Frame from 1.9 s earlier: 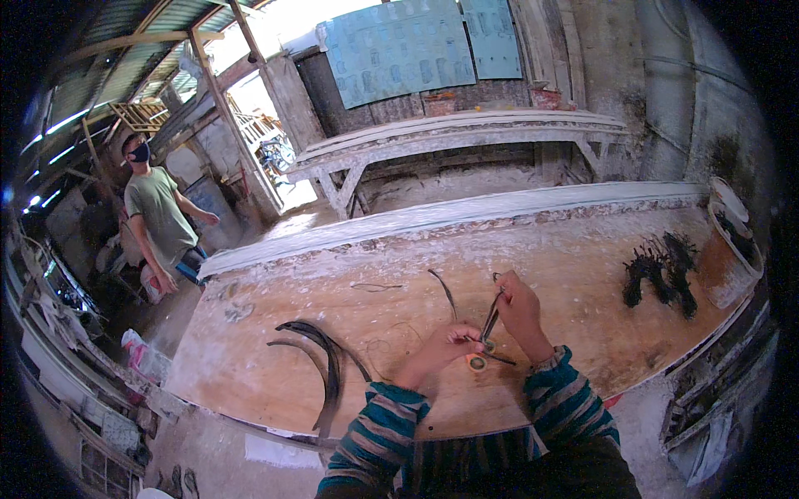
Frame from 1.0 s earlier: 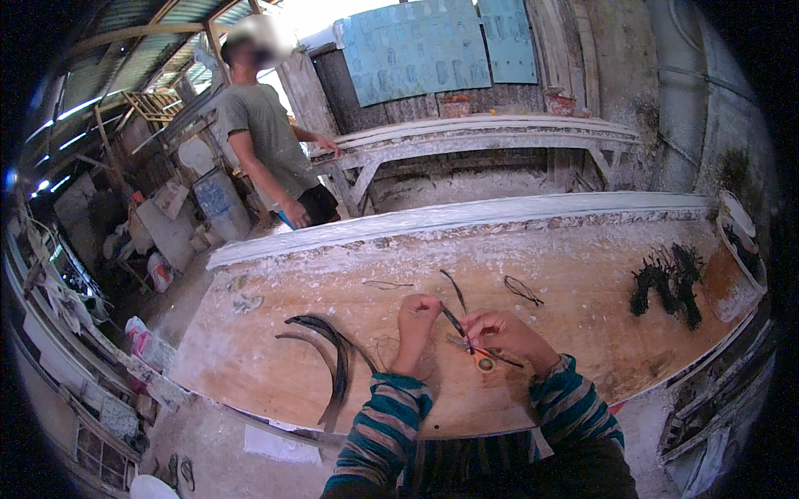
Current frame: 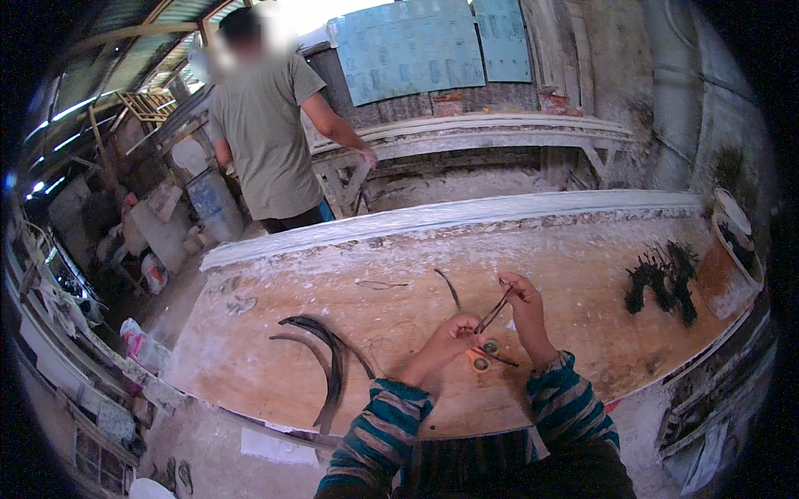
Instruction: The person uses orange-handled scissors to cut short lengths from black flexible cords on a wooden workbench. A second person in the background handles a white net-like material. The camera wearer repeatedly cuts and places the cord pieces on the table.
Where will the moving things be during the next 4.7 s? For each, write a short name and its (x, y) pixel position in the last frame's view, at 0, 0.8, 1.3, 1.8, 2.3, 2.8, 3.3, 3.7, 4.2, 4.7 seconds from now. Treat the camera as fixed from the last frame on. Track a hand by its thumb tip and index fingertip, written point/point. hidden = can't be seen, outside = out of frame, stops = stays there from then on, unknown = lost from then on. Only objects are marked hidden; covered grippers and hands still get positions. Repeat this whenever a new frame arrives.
black rubber strip loop: (493, 312) (451, 322) (494, 315) (447, 318) (458, 316) (483, 310) (443, 330) (469, 317) (498, 312) (450, 310)
left hand: (481, 339)/(480, 334) (440, 309)/(438, 305) (483, 340)/(479, 340) (434, 301)/(432, 300) (452, 315)/(453, 314) (474, 329)/(469, 333) (434, 305)/(433, 304) (463, 331)/(463, 329) (493, 344)/(489, 342) (432, 300)/(428, 303)
right hand: (504, 290)/(501, 280) (467, 343)/(462, 340) (499, 294)/(499, 288) (464, 343)/(461, 335) (469, 335)/(471, 333) (495, 297)/(495, 288) (454, 353)/(454, 349) (480, 316)/(484, 315) (496, 299)/(495, 280) (472, 324)/(469, 321)

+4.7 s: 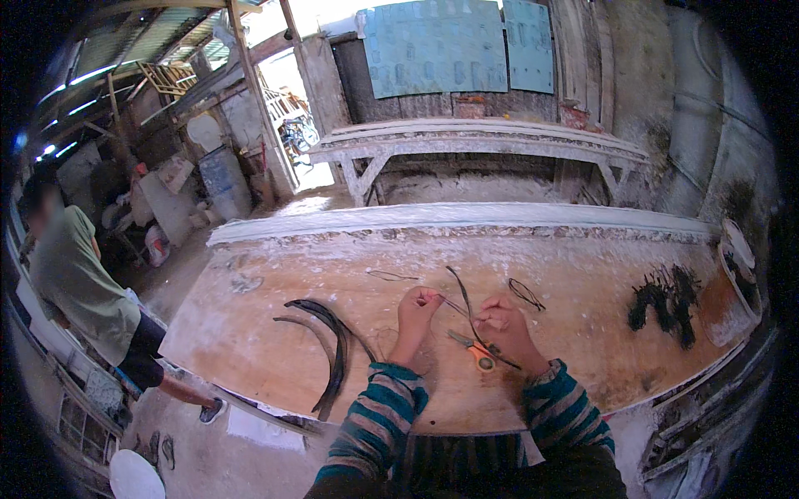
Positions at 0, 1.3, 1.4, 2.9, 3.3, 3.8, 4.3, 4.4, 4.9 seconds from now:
black rubber strip loop: (458, 308) (503, 318) (502, 318) (492, 315) (504, 312) (489, 301) (446, 312) (446, 313) (520, 284)
left hand: (441, 297)/(437, 299) (498, 348)/(498, 348) (497, 346)/(496, 347) (484, 329)/(485, 330) (497, 341)/(498, 342) (471, 314)/(474, 315) (431, 295)/(433, 298) (431, 295)/(431, 298) (448, 301)/(449, 299)
right hand: (480, 324)/(476, 320) (501, 303)/(500, 300) (503, 303)/(502, 299) (493, 310)/(497, 310) (505, 299)/(504, 298) (507, 300)/(509, 299) (466, 334)/(472, 336) (464, 335)/(469, 338) (521, 296)/(523, 296)

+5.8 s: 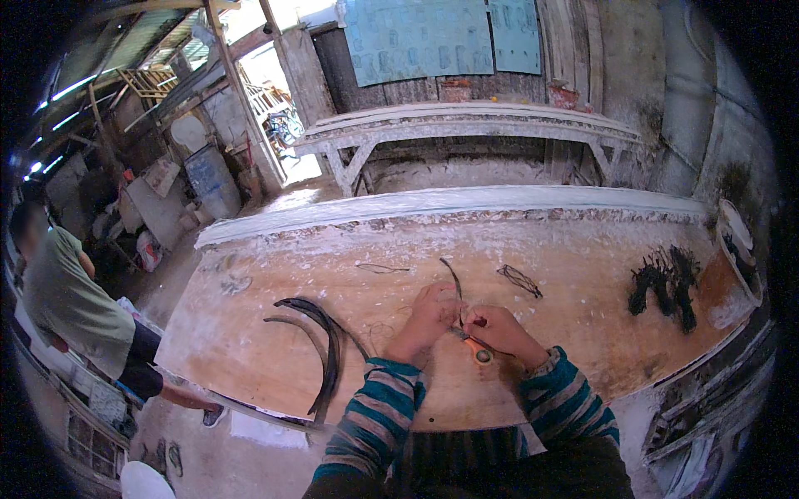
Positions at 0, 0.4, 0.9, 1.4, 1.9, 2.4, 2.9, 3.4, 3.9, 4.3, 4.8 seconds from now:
black rubber strip: (459, 303) (456, 303) (449, 287) (519, 220) (461, 285) (471, 257) (485, 273) (492, 272) (479, 259) (480, 267) (477, 268)
left hand: (449, 314)/(459, 302) (444, 307)/(448, 294) (411, 283)/(413, 275) (418, 287)/(419, 278) (447, 298)/(432, 262) (433, 287)/(433, 273) (432, 292)/(436, 284) (432, 300)/(434, 292) (454, 300)/(455, 298) (465, 306)/(467, 303) (463, 307)/(466, 303)
right hand: (465, 329)/(469, 330) (474, 312)/(471, 309) (490, 300)/(485, 306) (541, 264)/(532, 252) (492, 301)/(483, 300) (513, 276)/(506, 276) (541, 260)/(531, 258) (558, 256)/(550, 250) (482, 299)/(481, 296) (475, 306)/(475, 304) (473, 308)/(474, 309)

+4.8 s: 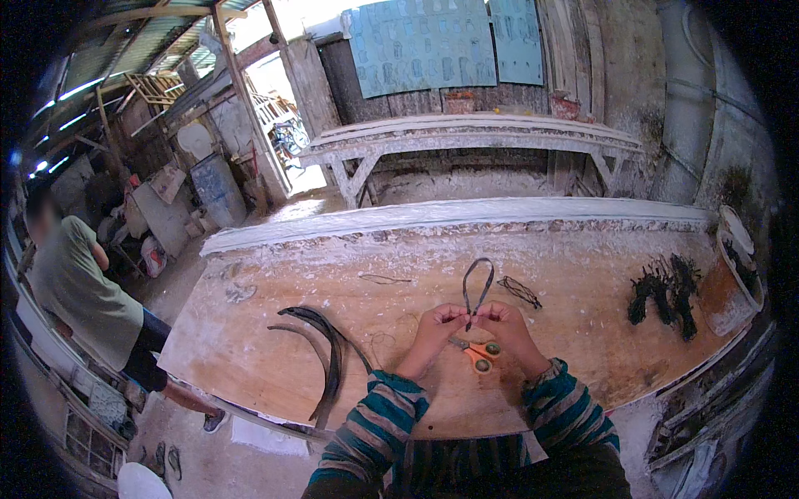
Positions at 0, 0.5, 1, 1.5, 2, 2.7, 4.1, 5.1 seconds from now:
black rubber strip: (479, 279) (474, 283) (460, 290) (459, 290) (445, 284) (453, 279) (486, 284) (483, 313)

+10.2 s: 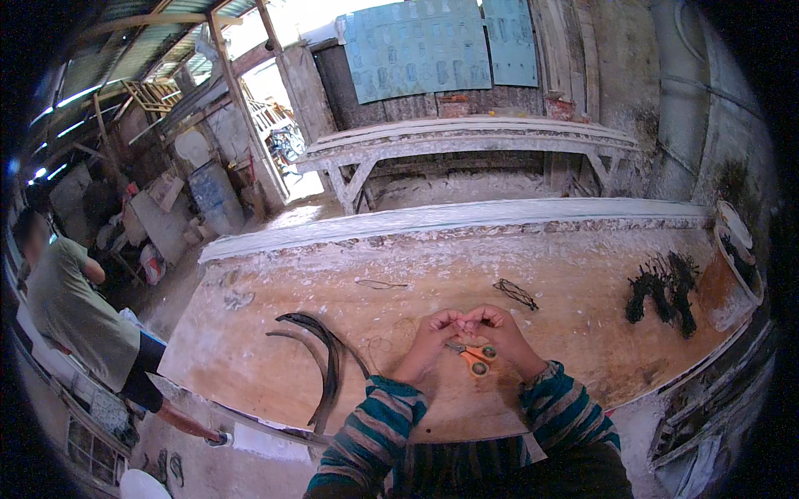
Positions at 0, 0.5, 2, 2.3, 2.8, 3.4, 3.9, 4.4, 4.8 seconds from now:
black rubber strip: (463, 321) (465, 323) (469, 325) (473, 332) (474, 334) (483, 320) (480, 326) (463, 322) (460, 317)
left hand: (462, 321)/(467, 319) (461, 320)/(462, 316) (462, 320)/(461, 319) (461, 319)/(459, 317) (462, 320)/(459, 319) (463, 319)/(460, 317) (462, 323)/(462, 320) (456, 318)/(456, 316) (454, 314)/(454, 311)

